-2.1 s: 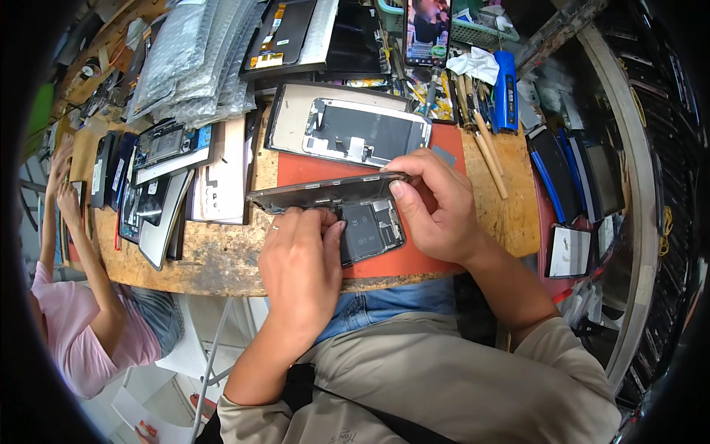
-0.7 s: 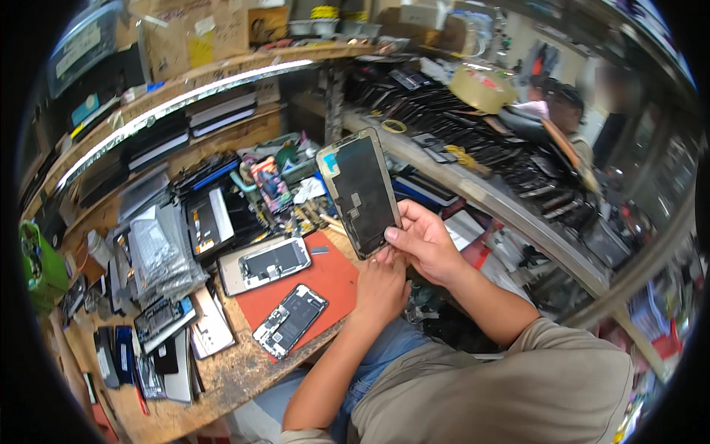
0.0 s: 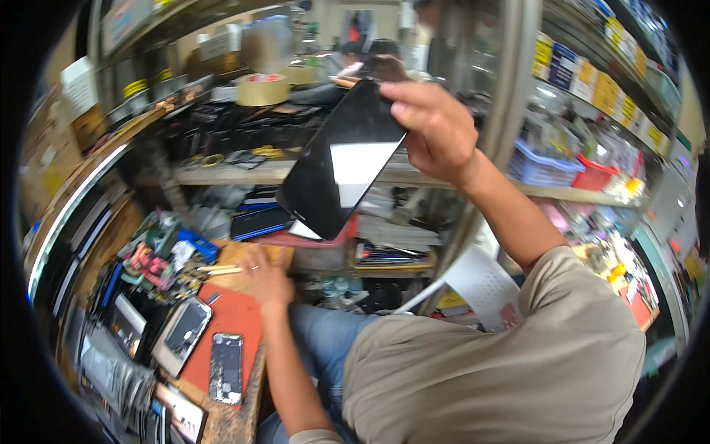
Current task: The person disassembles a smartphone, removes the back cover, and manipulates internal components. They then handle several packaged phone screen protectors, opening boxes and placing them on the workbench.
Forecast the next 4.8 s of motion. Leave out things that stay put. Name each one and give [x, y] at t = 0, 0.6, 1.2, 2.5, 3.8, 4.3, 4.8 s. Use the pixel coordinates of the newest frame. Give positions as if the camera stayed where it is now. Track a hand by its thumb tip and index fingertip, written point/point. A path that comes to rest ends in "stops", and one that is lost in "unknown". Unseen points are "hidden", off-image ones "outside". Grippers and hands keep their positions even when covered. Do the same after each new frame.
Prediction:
black phone screen with blue sticker: [342, 159] [524, 254] hidden hidden hidden hidden hidden
left hand: [284, 279]/[282, 247] [265, 292]/[269, 250] [254, 292]/[261, 253] [291, 266]/[278, 246] [173, 430]/[170, 434] unknown
right hand: [398, 113]/[397, 108] [508, 248]/[514, 240] [560, 325]/[556, 328] [347, 162]/[339, 116] [192, 321]/[183, 318] [188, 310]/[183, 308] [182, 307]/[177, 305]

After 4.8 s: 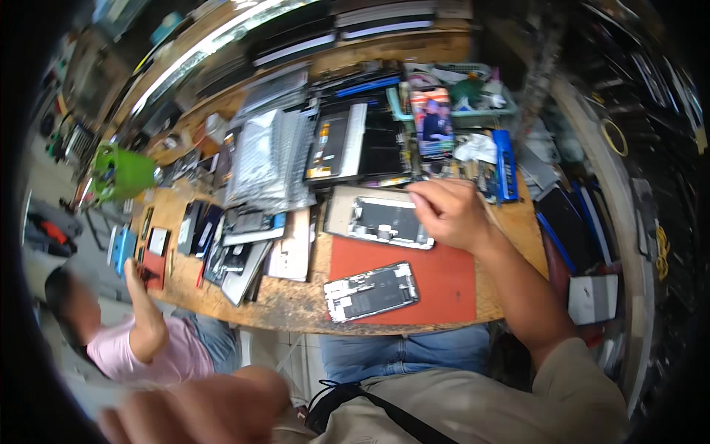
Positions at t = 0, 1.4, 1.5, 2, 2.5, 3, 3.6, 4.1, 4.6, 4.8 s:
phone screen with silver-edged backplate: [388, 221] [358, 257] [354, 265] [351, 262] [348, 266] [352, 270] stops
right hand: [418, 196]/[415, 190] [390, 253]/[384, 246] [385, 264]/[378, 258] [379, 266]/[373, 259] [376, 270]/[371, 263] [382, 273]/[375, 265] [389, 275]/[379, 266] [386, 275]/[377, 265] stops

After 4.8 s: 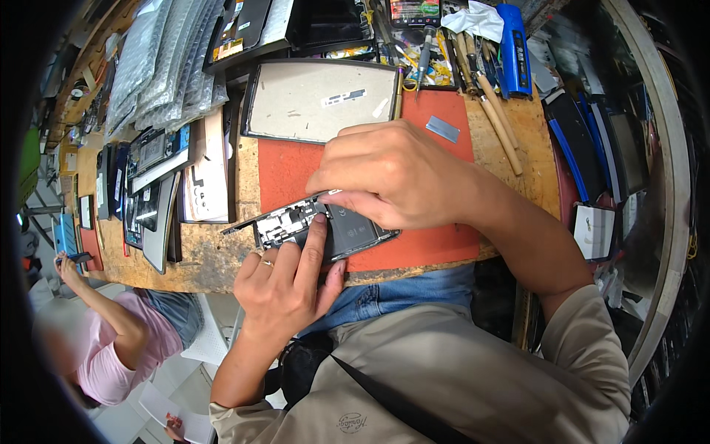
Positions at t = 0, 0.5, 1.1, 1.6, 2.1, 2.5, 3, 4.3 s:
phone screen with silver-edged backplate: [286, 210] [293, 194] [292, 198] [291, 196] [290, 197] [287, 191] stops
opened smartphone body: [327, 228] [329, 228] [325, 232] [327, 229] [330, 230] [343, 229] [353, 229] [347, 228]
left hand: [332, 263]/[319, 215] [333, 259]/[320, 216] [322, 262]/[301, 222] [319, 262]/[302, 226] [309, 255]/[303, 229] [298, 230]/[299, 222] [300, 230]/[299, 243] [297, 225]/[294, 234]
right hand: [335, 201]/[325, 189] [330, 190]/[326, 174] [337, 191]/[335, 175] [337, 191]/[339, 175] [331, 194]/[344, 174] [327, 187]/[333, 166] [325, 191]/[340, 167] [326, 189]/[343, 165]

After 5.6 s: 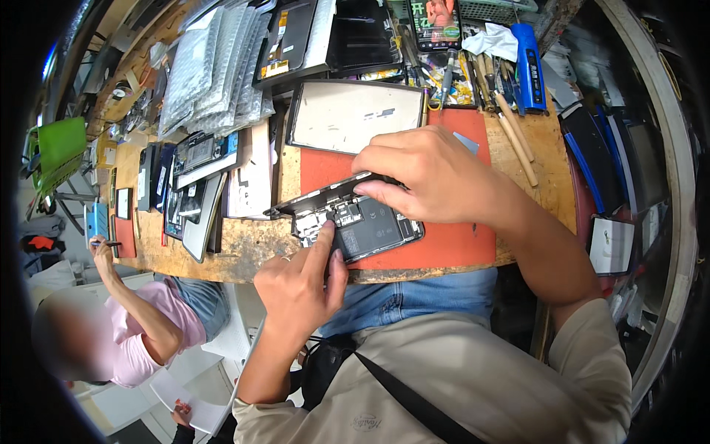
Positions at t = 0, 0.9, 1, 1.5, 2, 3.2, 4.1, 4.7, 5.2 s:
phone screen with silver-edged backplate: [328, 195] [361, 231] [363, 225] [358, 230] [361, 229] stops
left hand: [335, 254]/[331, 234] [319, 271]/[309, 207] [317, 273]/[311, 211] [320, 276]/[312, 215] [325, 273]/[317, 214] [323, 267]/[317, 208] [322, 266]/[316, 207] stops
right hand: [368, 191]/[373, 175] [374, 199]/[373, 165] [377, 166]/[383, 149] [364, 181]/[383, 173] [369, 180]/[384, 173] [395, 137]/[404, 133] [395, 143]/[403, 136] [394, 139]/[397, 133] [388, 142]/[392, 135]

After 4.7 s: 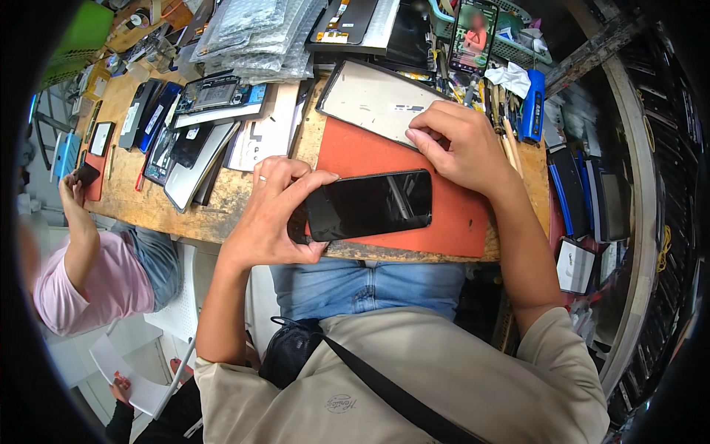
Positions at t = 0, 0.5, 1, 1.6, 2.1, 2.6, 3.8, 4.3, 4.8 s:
left hand: [315, 239]/[331, 180] [310, 239]/[324, 179] [312, 244]/[323, 183] [314, 243]/[323, 182] [314, 244]/[320, 184] [317, 248]/[325, 185] [281, 205]/[268, 209] [341, 243]/[344, 184] [342, 237]/[346, 171]

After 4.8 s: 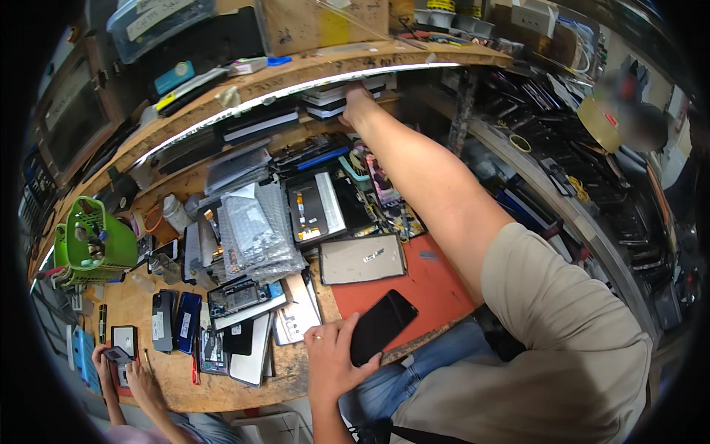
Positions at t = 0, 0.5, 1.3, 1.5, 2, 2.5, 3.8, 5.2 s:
phone screen with silver-edged backplate: [384, 325] [367, 332] [374, 327] stops
opened smartphone body: [385, 327] [369, 334] [374, 326] [374, 326] [374, 326] [374, 326] [374, 326] hidden
stack of screens with pink bubble wrap: [335, 99] [409, 183] [446, 263] stops
left hand: [376, 358]/[354, 317] [357, 366]/[332, 325] [306, 243]/[304, 249] [333, 232]/[326, 251] [362, 259]/[350, 276] [375, 267]/[361, 281] [355, 247]/[348, 249] [281, 303]/[292, 268]
right hand: [352, 78]/[351, 93] [425, 164]/[403, 163] [455, 254]/[445, 239] [429, 198]/[425, 180] [324, 73]/[325, 77] [327, 72]/[330, 77] [337, 71]/[340, 78] [349, 315]/[332, 251]

